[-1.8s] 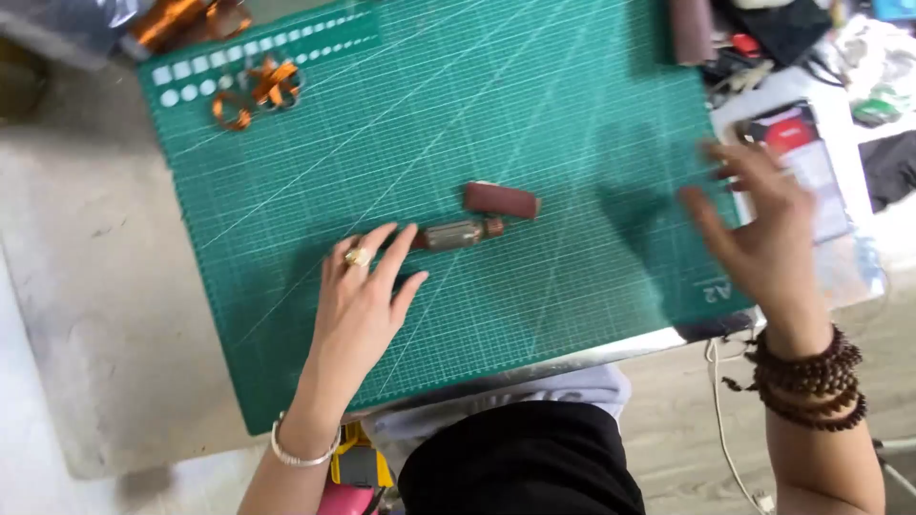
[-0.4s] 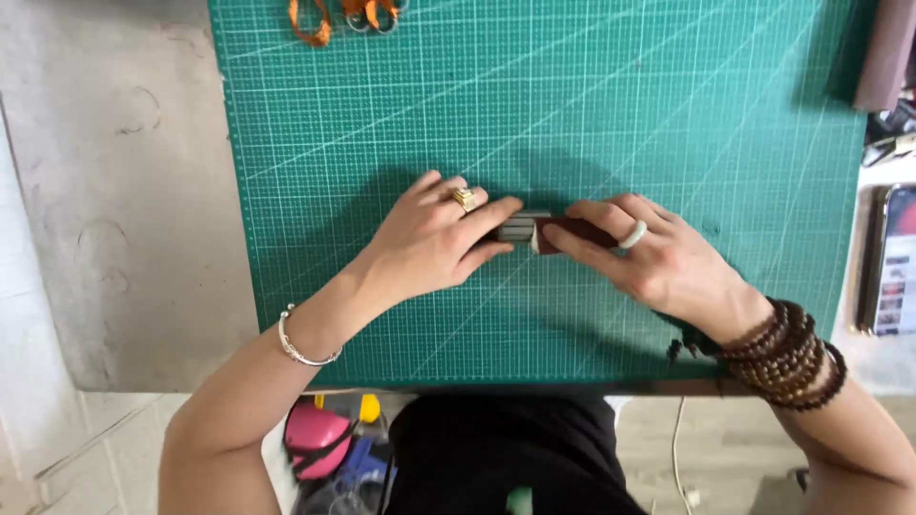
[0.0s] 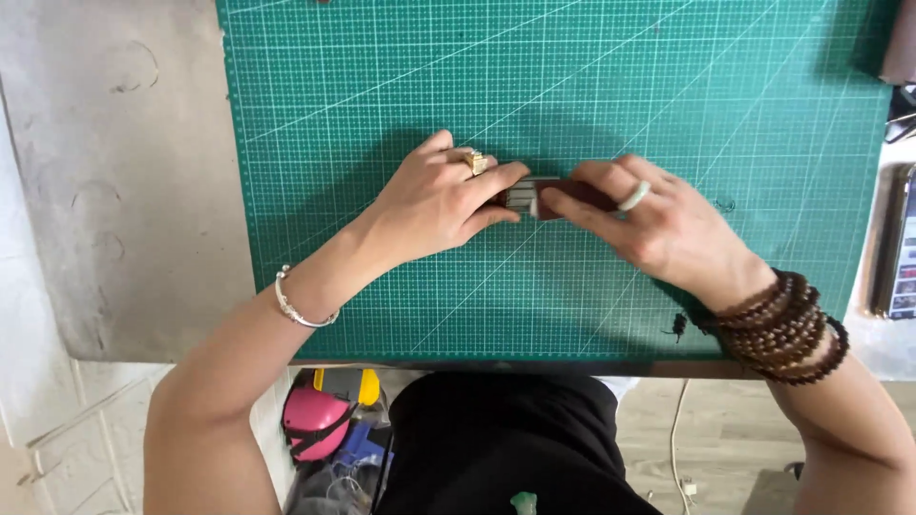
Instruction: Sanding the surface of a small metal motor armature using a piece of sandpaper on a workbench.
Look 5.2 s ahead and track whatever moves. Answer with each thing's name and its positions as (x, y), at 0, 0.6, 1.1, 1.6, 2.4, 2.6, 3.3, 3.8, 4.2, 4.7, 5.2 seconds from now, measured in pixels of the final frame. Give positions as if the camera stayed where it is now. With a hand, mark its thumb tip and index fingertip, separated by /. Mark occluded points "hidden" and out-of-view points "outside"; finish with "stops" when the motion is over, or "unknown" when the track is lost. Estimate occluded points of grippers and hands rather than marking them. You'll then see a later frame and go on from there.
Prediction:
folded maroon sandpaper piece: (572, 196) (570, 191) (577, 192) (605, 186) (598, 200) (595, 194) (596, 192) (585, 197) (579, 190) (564, 199) (640, 172)
left hand: (519, 213)/(520, 167) (514, 216)/(517, 164) (513, 211)/(518, 165) (514, 214)/(527, 163) (513, 215)/(536, 170) (513, 216)/(536, 172) (513, 221)/(536, 179) (505, 214)/(528, 177) (518, 227)/(520, 183) (513, 227)/(516, 185) (522, 225)/(521, 175)
right hand: (588, 199)/(551, 189) (575, 194)/(545, 180) (585, 192)/(552, 180) (581, 192)/(585, 179) (568, 210)/(583, 196) (563, 205)/(583, 196) (564, 203)/(576, 195) (553, 210)/(574, 203) (548, 204)/(574, 195) (539, 214)/(575, 204) (612, 168)/(624, 168)

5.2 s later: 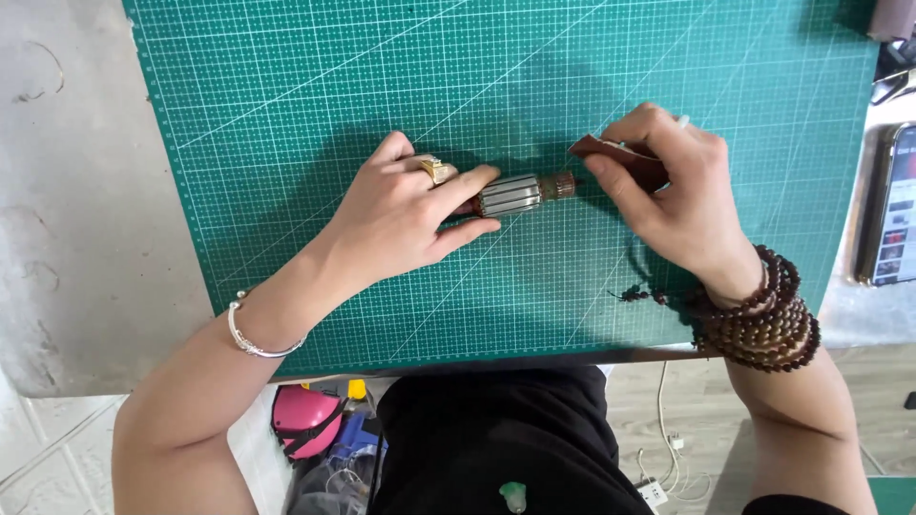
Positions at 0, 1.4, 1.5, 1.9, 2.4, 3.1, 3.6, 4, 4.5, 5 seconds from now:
metal motor armature: (507, 196) (510, 215) (512, 221) (512, 222) (512, 228) (501, 226) (507, 227) (485, 202) (486, 209) (485, 212)
folded maroon sandpaper piece: (620, 160) (576, 210) (564, 220) (556, 227) (541, 237) (513, 245) (548, 246) (544, 211) (514, 221) (521, 225)
left hand: (497, 223)/(492, 168) (500, 242)/(496, 190) (497, 238)/(501, 195) (506, 254)/(496, 190) (498, 250)/(496, 205) (499, 251)/(499, 206) (494, 235)/(489, 209) (481, 241)/(473, 185) (478, 241)/(470, 196) (476, 241)/(463, 204)
right hand: (590, 156)/(603, 156) (564, 210)/(558, 203) (566, 213)/(551, 206) (548, 234)/(546, 218) (538, 238)/(538, 223) (536, 238)/(518, 235) (556, 256)/(549, 237) (538, 219)/(534, 212) (515, 215)/(516, 219) (534, 221)/(534, 228)

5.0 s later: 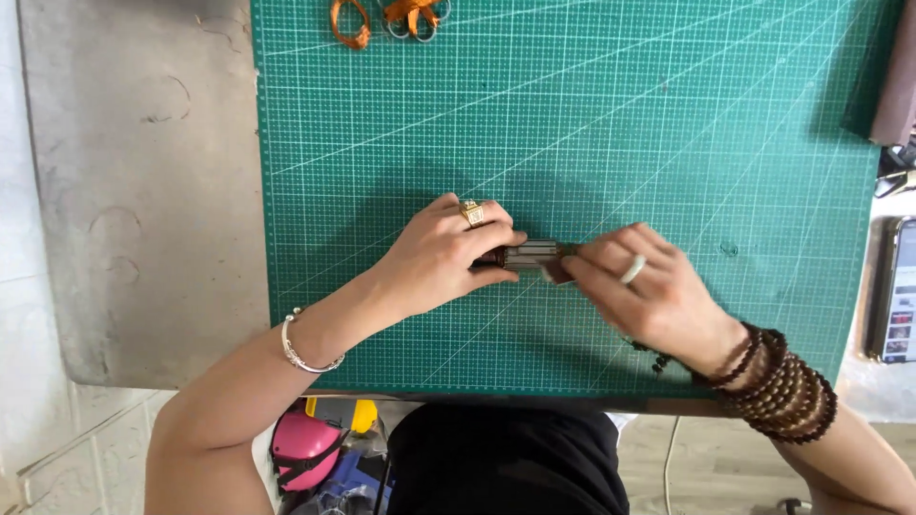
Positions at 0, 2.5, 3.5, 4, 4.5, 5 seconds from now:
metal motor armature: (527, 255) (576, 312) (535, 260) (535, 264) (535, 265) (595, 230)
folded maroon sandpaper piece: (563, 267) hidden (598, 255) (591, 267) (587, 267) (701, 228)
left hand: (518, 279)/(510, 245) (455, 249)/(488, 176) (530, 283)/(537, 245) (523, 283)/(532, 241) (531, 284)/(534, 242) (591, 277)/(600, 187)
right hand: (575, 266)/(574, 272) (809, 199)/(805, 151) (601, 259)/(602, 249) (582, 276)/(584, 254) (575, 273)/(581, 260) (675, 237)/(678, 218)

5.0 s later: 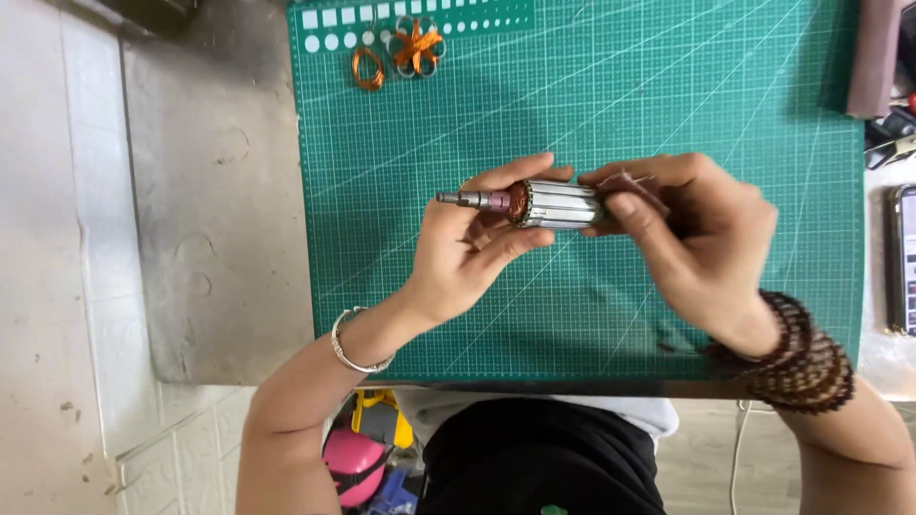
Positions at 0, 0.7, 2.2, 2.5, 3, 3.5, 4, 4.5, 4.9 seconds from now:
folded maroon sandpaper piece: (633, 193) (614, 225) (635, 234) (641, 212) (651, 208) (676, 165) (668, 161) (672, 145) (665, 148)
left hand: (548, 241)/(549, 169) (547, 232)/(531, 174) (541, 258)/(529, 192) (542, 254)/(530, 188) (541, 249)/(525, 186) (538, 247)/(522, 184) (540, 248)/(524, 186) (540, 245)/(524, 186) (530, 232)/(520, 176)
right hand: (612, 202)/(615, 188) (611, 209)/(618, 204) (611, 236)/(626, 199) (642, 217)/(637, 182) (661, 202)/(664, 199) (693, 166)/(659, 164) (684, 160)/(671, 173) (692, 147)/(669, 149) (702, 171)/(637, 129)

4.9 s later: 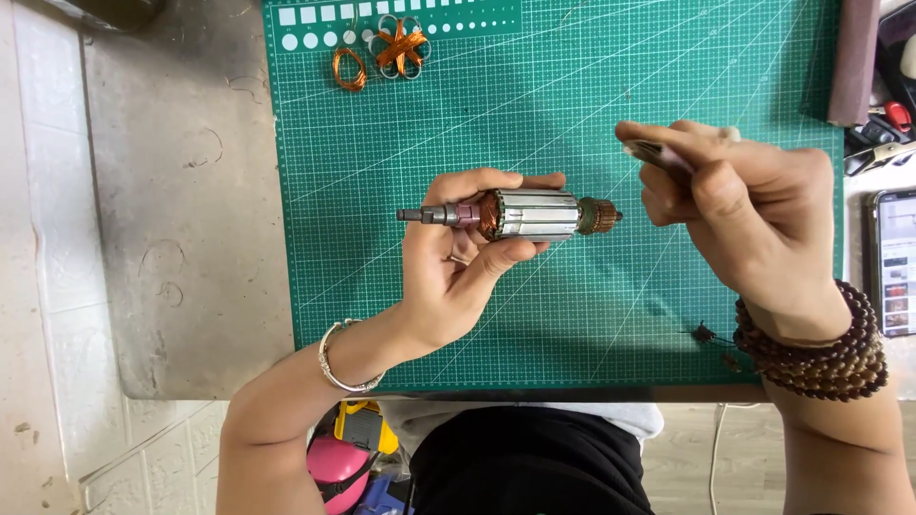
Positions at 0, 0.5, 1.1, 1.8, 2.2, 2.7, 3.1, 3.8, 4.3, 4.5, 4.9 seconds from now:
metal motor armature: (528, 215) (530, 213) (532, 217) (531, 227) (533, 230) (542, 238) (552, 245) (552, 257) (552, 265) (560, 268) (560, 266)
folded maroon sandpaper piece: (663, 159) (649, 194) (616, 233) (586, 256) (582, 260) (639, 251) (616, 251) (612, 271) (618, 269) (650, 258) (675, 233)
left hand: (524, 245)/(514, 187) (530, 243)/(517, 186) (537, 256)/(519, 191) (546, 272)/(512, 200) (544, 277)/(517, 204) (540, 277)/(528, 217) (545, 280)/(543, 229) (555, 296)/(548, 249) (554, 303)/(550, 252) (562, 309)/(559, 259) (565, 306)/(558, 257)
right hand: (703, 184)/(632, 138) (657, 210)/(631, 195) (595, 226)/(610, 213) (590, 238)/(596, 237) (582, 242)/(592, 239) (621, 239)/(628, 221) (626, 238)/(621, 227) (605, 254)/(615, 246) (619, 252)/(623, 239) (628, 244)/(635, 240) (650, 251)/(645, 223)

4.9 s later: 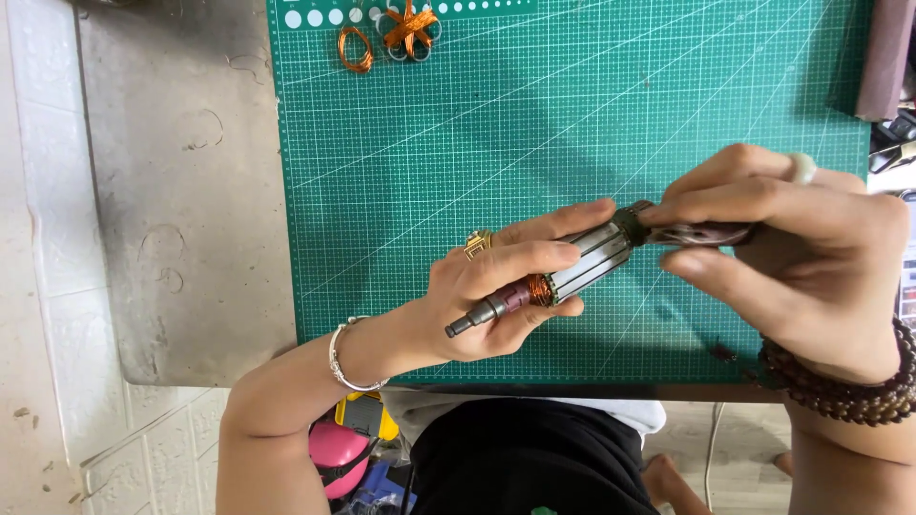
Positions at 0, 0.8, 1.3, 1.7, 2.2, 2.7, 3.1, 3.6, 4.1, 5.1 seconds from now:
metal motor armature: (574, 266) (566, 251) (557, 246) (561, 246) (573, 254) (581, 261) (580, 263) (583, 263) (577, 258) (586, 279)
folded maroon sandpaper piece: (698, 235) (694, 215) (703, 188) (677, 206) (703, 244) (685, 263) (667, 270) (664, 267) (649, 272) (668, 295)
left hand: (578, 307)/(573, 257) (567, 295)/(561, 240) (560, 291)/(553, 233) (563, 290)/(557, 226) (566, 297)/(568, 234) (576, 306)/(578, 247) (585, 305)/(576, 252) (585, 306)/(580, 249) (582, 302)/(575, 244) (590, 320)/(580, 277)
right hand: (671, 253)/(666, 223) (651, 259)/(660, 186) (696, 194)/(724, 154) (674, 216)/(665, 192) (650, 241)/(665, 221) (647, 249)/(660, 240) (641, 257)/(652, 242) (643, 252)/(655, 240) (637, 270)/(646, 242) (654, 271)/(651, 255)

